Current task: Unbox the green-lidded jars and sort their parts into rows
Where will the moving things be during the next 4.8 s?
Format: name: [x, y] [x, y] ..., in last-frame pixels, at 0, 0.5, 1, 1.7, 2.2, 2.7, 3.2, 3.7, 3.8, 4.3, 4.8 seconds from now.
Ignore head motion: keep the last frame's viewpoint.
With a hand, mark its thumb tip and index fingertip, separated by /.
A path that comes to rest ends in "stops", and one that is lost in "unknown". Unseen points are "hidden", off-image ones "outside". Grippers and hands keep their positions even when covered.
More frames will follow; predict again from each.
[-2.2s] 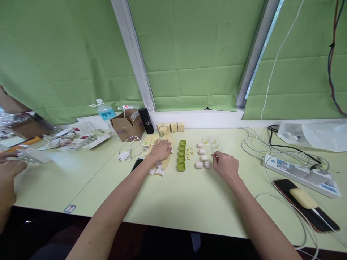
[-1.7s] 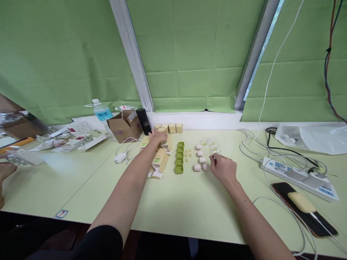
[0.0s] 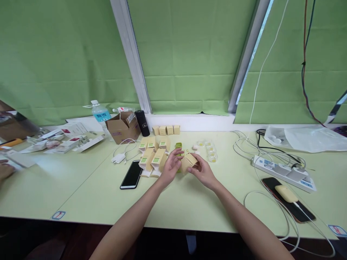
small yellow carton with green label: [188, 161] [186, 162] [187, 166] [188, 172] [188, 172] [189, 169] [187, 164] [188, 163] [188, 163] [190, 167] [192, 162]
green jar lid: hidden hidden hidden hidden hidden hidden hidden [190, 167] [189, 166] [192, 167] [212, 149]
left hand: [182, 161]/[181, 149] [190, 171]/[185, 155] [189, 172]/[189, 157] [188, 177]/[194, 163] [189, 180]/[194, 166] [189, 178]/[191, 162] [192, 171]/[185, 157] [189, 171]/[189, 164] [189, 171]/[190, 161] [192, 174]/[193, 159] [189, 172]/[187, 156]
right hand: [187, 168]/[188, 155] [192, 165]/[192, 155] [194, 167]/[190, 160] [194, 176]/[188, 158] [194, 179]/[187, 161] [197, 171]/[195, 156] [202, 164]/[193, 162] [197, 164]/[199, 171] [195, 166]/[197, 171] [198, 165]/[195, 170] [218, 148]/[220, 151]

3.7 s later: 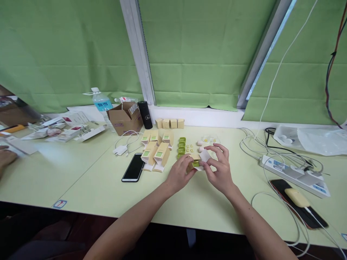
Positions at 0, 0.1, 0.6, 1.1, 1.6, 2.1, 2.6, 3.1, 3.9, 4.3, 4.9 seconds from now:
small yellow carton with green label: [195, 160] [195, 160] [196, 164] [198, 159] [186, 154] [181, 148] [191, 156] [197, 147] [193, 150] [198, 150] [201, 149]
green jar lid: [196, 164] [195, 163] [198, 165] [222, 147] [213, 157] [194, 176] stops
clear plastic jar base: hidden hidden hidden [219, 151] [210, 161] [194, 181] stops
left hand: [194, 168]/[195, 161] [193, 168]/[195, 158] [197, 172]/[199, 156] [194, 169]/[193, 152] [185, 154]/[183, 146] [177, 148]/[181, 148] [182, 150]/[185, 147] [189, 161]/[184, 146] [193, 163]/[186, 152] [193, 164]/[189, 153] [187, 164]/[195, 157]
right hand: [203, 162]/[205, 169] [201, 163]/[203, 169] [204, 163]/[200, 167] [228, 146]/[229, 149] [214, 152]/[214, 154] [196, 174]/[195, 176] [197, 158]/[189, 159] [197, 150]/[196, 149] [193, 158]/[197, 152] [201, 150]/[203, 153] [204, 148]/[201, 152]

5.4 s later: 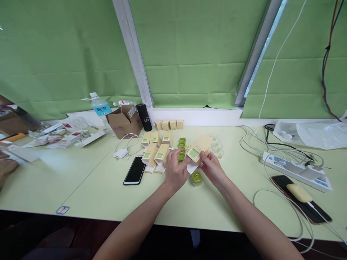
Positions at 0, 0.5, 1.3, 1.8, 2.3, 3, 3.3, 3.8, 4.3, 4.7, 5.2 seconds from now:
small yellow carton with green label: [198, 150] [198, 151] [198, 152] [195, 155] [194, 155] [156, 136] stops
green jar lid: [196, 177] [196, 177] [196, 177] [196, 177] [196, 177] [196, 177] [196, 177] [196, 177] [196, 177] [197, 177] [197, 167]
clear plastic jar base: [196, 183] [196, 183] [196, 183] [196, 183] [196, 183] [196, 183] [196, 183] [196, 183] [196, 183] [196, 182] [192, 174]
left hand: [185, 162]/[194, 158] [186, 163]/[193, 167] [191, 158]/[187, 155] [189, 156]/[188, 162] [188, 155]/[184, 165] [150, 135]/[150, 141] [151, 138]/[148, 142] [148, 139]/[148, 138] [193, 185]/[200, 171] [199, 189]/[193, 178] [199, 179]/[192, 175]
right hand: [201, 151]/[197, 152] [202, 151]/[195, 150] [200, 152]/[198, 154] [196, 156]/[196, 159] [196, 156]/[197, 161] [201, 152]/[198, 153] [200, 152]/[198, 153] [204, 150]/[201, 151] [208, 155]/[204, 155] [199, 176]/[197, 177] [200, 166]/[200, 169]

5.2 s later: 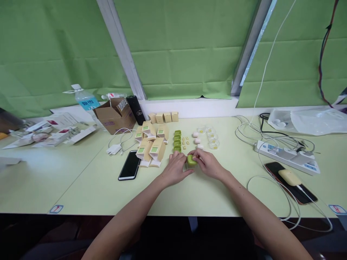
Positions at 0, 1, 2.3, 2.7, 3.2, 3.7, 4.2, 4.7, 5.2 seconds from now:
green jar lid: [191, 160] [228, 135] [210, 143] [186, 149] [178, 150] [180, 148] [180, 152] [181, 151] [185, 148]
clear plastic jar base: [187, 166] [199, 136] [200, 130] stops
white rounded insert: hidden [222, 137] [204, 145] [184, 152] [186, 151] [187, 149] [187, 152] [186, 152] [194, 146]
left hand: [194, 170]/[188, 167] [200, 142]/[198, 136] [190, 149]/[192, 136] [189, 156]/[189, 144] [185, 153]/[183, 145] [183, 155]/[185, 144] [182, 153]/[186, 147] [181, 152]/[185, 148] [185, 154]/[185, 144]
right hand: [195, 158]/[195, 161] [232, 132]/[232, 137] [210, 140]/[211, 143] [186, 148]/[185, 148] [184, 155]/[185, 146] [188, 153]/[185, 145] [187, 155]/[184, 148] [188, 155]/[183, 147] [195, 150]/[194, 143]

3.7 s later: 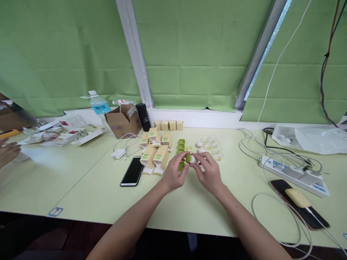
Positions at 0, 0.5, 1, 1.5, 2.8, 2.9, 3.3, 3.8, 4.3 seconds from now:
green jar lid: [188, 158] [187, 162] [187, 161] [190, 158] [182, 152] [182, 152] [183, 153] stops
white rounded insert: [192, 159] [192, 162] [191, 162] [200, 156] [196, 154] [196, 159] [207, 172] stops
left hand: [188, 165]/[190, 153] [187, 162]/[191, 156] [185, 161]/[190, 157] [189, 164]/[190, 154] [183, 158]/[179, 148] [183, 157]/[179, 148] [184, 159]/[180, 148] [185, 160]/[182, 149] [186, 160]/[183, 150]
right hand: [193, 163]/[191, 155] [192, 165]/[189, 158] [192, 165]/[188, 157] [200, 160]/[199, 153] [197, 157]/[195, 157] [198, 162]/[195, 160] [212, 174]/[207, 171] [212, 177]/[207, 169] [212, 163]/[209, 161]

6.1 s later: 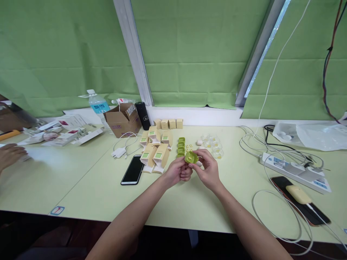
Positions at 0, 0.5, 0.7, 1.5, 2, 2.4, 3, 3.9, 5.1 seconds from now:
green jar lid: [191, 157] [191, 157] [192, 156] [190, 158] [194, 155] [192, 158] [193, 143] [174, 141] [175, 141]
small yellow clip: hidden hidden hidden hidden hidden [186, 157] [165, 148] [167, 144] hidden
left hand: [191, 159]/[188, 166] [190, 159]/[189, 165] [190, 158]/[189, 161] [192, 162]/[190, 158] [185, 156]/[185, 150] [186, 158]/[189, 157] [169, 145]/[169, 146] [166, 144]/[166, 145] [192, 155]/[193, 160]
right hand: [191, 163]/[191, 153] [190, 162]/[192, 154] [191, 162]/[192, 153] [188, 163]/[190, 154] [192, 161]/[192, 151] [191, 162]/[190, 153] [193, 148]/[193, 141] [175, 142]/[176, 138] [181, 201]/[184, 203]

